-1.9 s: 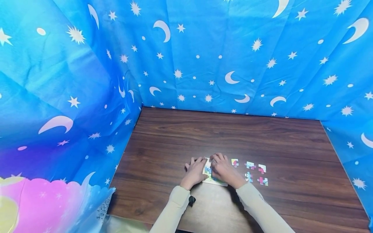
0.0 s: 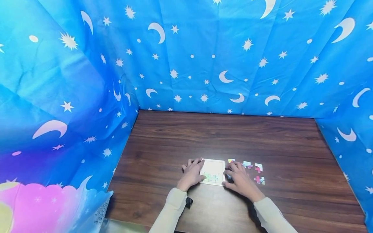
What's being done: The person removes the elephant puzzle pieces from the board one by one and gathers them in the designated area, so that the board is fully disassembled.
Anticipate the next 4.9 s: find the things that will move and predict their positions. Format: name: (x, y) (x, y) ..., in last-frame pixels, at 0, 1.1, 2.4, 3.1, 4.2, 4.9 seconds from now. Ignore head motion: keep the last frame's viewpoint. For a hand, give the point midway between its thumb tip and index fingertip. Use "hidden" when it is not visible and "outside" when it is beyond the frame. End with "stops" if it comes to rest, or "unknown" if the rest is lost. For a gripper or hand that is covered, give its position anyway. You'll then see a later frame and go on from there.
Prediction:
blue and green puzzle corner piece: (220, 180) (220, 177) (262, 190) (262, 193) stops
right hand: (225, 178) (224, 174) (266, 185) (264, 186) (218, 179) (220, 178)

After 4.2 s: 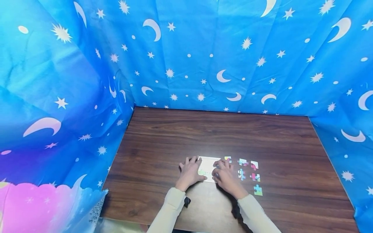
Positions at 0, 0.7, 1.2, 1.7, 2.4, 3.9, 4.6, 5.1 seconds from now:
blue and green puzzle edge piece: (209, 177) (209, 175) (221, 179) (238, 186) (242, 187) stops
green puzzle corner piece: (202, 174) (202, 174) (202, 174) (202, 174) (202, 174) (201, 178) (203, 176) (213, 177)
right hand: (215, 177) (217, 176) (228, 180) (245, 187) (250, 187) (206, 180) (208, 178) (219, 180)

